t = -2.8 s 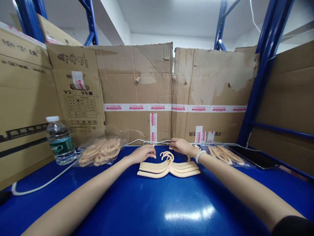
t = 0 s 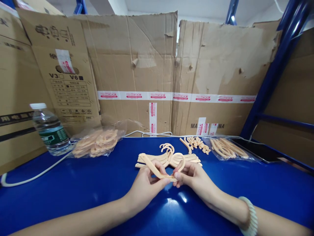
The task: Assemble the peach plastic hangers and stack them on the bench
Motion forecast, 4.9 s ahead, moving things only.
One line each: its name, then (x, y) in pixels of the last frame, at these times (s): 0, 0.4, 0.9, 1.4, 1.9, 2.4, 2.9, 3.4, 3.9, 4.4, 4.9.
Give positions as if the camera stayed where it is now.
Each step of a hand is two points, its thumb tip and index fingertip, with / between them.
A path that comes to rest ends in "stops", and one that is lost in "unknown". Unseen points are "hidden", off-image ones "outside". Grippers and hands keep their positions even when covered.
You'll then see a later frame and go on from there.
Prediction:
peach plastic hanger arm: (154, 170) (158, 164) (156, 162) (154, 163) (154, 162) (153, 160) (156, 162) (152, 163) (146, 153) (153, 170) (158, 175)
peach plastic hanger hook: (179, 158) (178, 159) (167, 157) (166, 156) (164, 156) (162, 160) (166, 164) (168, 159) (162, 136) (170, 148) (171, 156)
peach plastic hanger arm: (186, 145) (186, 145) (186, 145) (184, 142) (173, 143) (181, 152) (179, 158) (182, 159) (186, 156) (187, 168) (183, 174)
left hand: (172, 178)/(163, 176) (172, 178)/(165, 166) (173, 176)/(163, 167) (173, 176)/(163, 166) (172, 174)/(161, 165) (171, 175)/(162, 165) (172, 180)/(166, 169) (171, 180)/(162, 172) (159, 155)/(151, 153) (145, 168)/(142, 166) (161, 179)/(163, 158)
right hand: (172, 175)/(175, 175) (169, 181)/(173, 176) (193, 145)/(188, 150) (189, 144)/(188, 147) (188, 146)/(183, 149) (175, 167)/(174, 164) (172, 177)/(172, 172) (171, 179)/(173, 174) (185, 156)/(188, 154) (193, 170)/(195, 166) (186, 176)/(183, 161)

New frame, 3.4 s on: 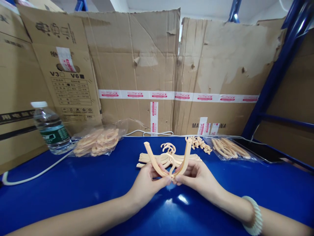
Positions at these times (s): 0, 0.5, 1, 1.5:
peach plastic hanger arm: (154, 163) (147, 152) (155, 170) (159, 175)
peach plastic hanger hook: (170, 159) (164, 136) (172, 148) (173, 156)
peach plastic hanger arm: (186, 159) (190, 156) (190, 168) (186, 174)
left hand: (173, 180)/(164, 172) (161, 155)/(152, 153) (147, 167)/(143, 165) (162, 179)/(164, 158)
right hand: (174, 179)/(175, 174) (188, 156)/(190, 154) (195, 169)/(197, 166) (188, 176)/(185, 161)

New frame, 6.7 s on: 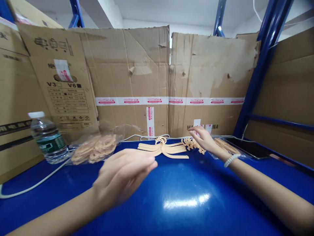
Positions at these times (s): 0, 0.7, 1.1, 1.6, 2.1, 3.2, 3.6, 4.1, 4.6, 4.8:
peach plastic hanger hook: (161, 141) (161, 141) (161, 141) (161, 142) (160, 141) (163, 133) (162, 133) (158, 135) (157, 138) (158, 138)
small peach hanger clip: hidden hidden hidden (195, 134) (186, 143) (188, 139) (192, 140) (192, 144) (194, 148) (193, 148)
left hand: (149, 165)/(155, 160) (138, 147)/(142, 149) (135, 149)/(137, 150) (137, 151)/(138, 151) (136, 148)/(142, 149) (143, 155)/(144, 155) (144, 156)/(150, 156) stops
right hand: (190, 132)/(187, 132) (190, 144)/(188, 145) (190, 144)/(189, 148) (194, 132)/(192, 133) (191, 137)/(190, 136) (191, 147)/(194, 145) (193, 150)/(195, 146) (187, 152)/(189, 152) (186, 153)/(189, 155) (186, 153)/(189, 156)

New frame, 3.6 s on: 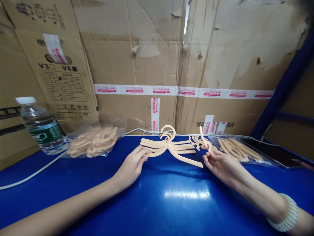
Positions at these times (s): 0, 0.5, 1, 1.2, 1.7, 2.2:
peach plastic hanger hook: (169, 129) (164, 132) (163, 135) (164, 136) (166, 135) (162, 126)
peach plastic hanger arm: (184, 159) (182, 158) (181, 157) (181, 157) (183, 157) (182, 146)
small peach hanger clip: (204, 140) (206, 146) (208, 150) (207, 150) (211, 150) (215, 144)
right hand: (205, 152)/(207, 147) (200, 155)/(201, 155) (198, 155)/(201, 158) (197, 155)/(201, 159) (200, 156)/(204, 159) (210, 143)/(205, 142)

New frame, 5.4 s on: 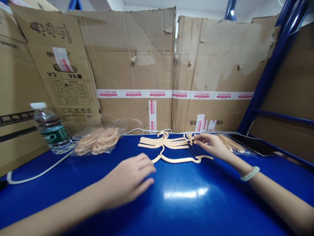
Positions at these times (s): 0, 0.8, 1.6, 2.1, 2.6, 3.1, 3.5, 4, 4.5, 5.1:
peach plastic hanger: (163, 143) (163, 143) (163, 143) (164, 142) (163, 131) (162, 143) (159, 145) (160, 150) (160, 152) (160, 153)
small peach hanger clip: hidden hidden hidden (203, 140) (195, 138) (196, 139) (197, 136) (200, 141) (197, 143) (196, 142)
left hand: (151, 176)/(156, 171) (141, 143)/(142, 146) (148, 147)/(151, 147) (148, 146)/(151, 148) (148, 137)/(150, 138) (145, 158)/(149, 157) stops
right hand: (196, 141)/(193, 142) (196, 142)/(193, 143) (201, 140)/(199, 141) (204, 140)/(200, 139) (198, 139)/(195, 141) (199, 136)/(196, 138) (191, 146)/(192, 146) (190, 149)/(192, 151) (189, 150)/(192, 154) (189, 152)/(192, 154)

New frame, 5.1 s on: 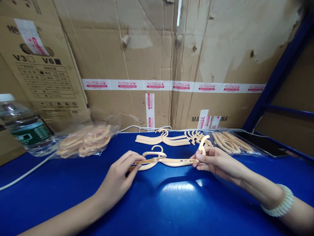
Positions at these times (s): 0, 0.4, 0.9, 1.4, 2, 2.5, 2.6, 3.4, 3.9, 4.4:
peach plastic hanger: (159, 159) (159, 159) (159, 160) (156, 157) (155, 147) (156, 165) (156, 165) (160, 163) stops
small peach hanger clip: (203, 144) (208, 144) (210, 143) (211, 144) (218, 138) (204, 164) (205, 166) (204, 163) stops
left hand: (139, 162)/(146, 163) (139, 163)/(146, 163) (138, 164)/(146, 164) (138, 164)/(147, 162) (143, 167)/(146, 164) (135, 171)/(137, 176) (136, 172)/(138, 176) (133, 166)/(138, 168) (134, 165)/(138, 164) (137, 171)/(142, 170)
right hand: (195, 156)/(198, 159) (197, 155)/(201, 156) (197, 156)/(204, 157) (196, 156)/(204, 159) (208, 141)/(204, 141) (204, 162)/(202, 160) (203, 164)/(202, 163) (193, 168)/(192, 166) (192, 163)/(191, 161) (193, 163)/(191, 160)

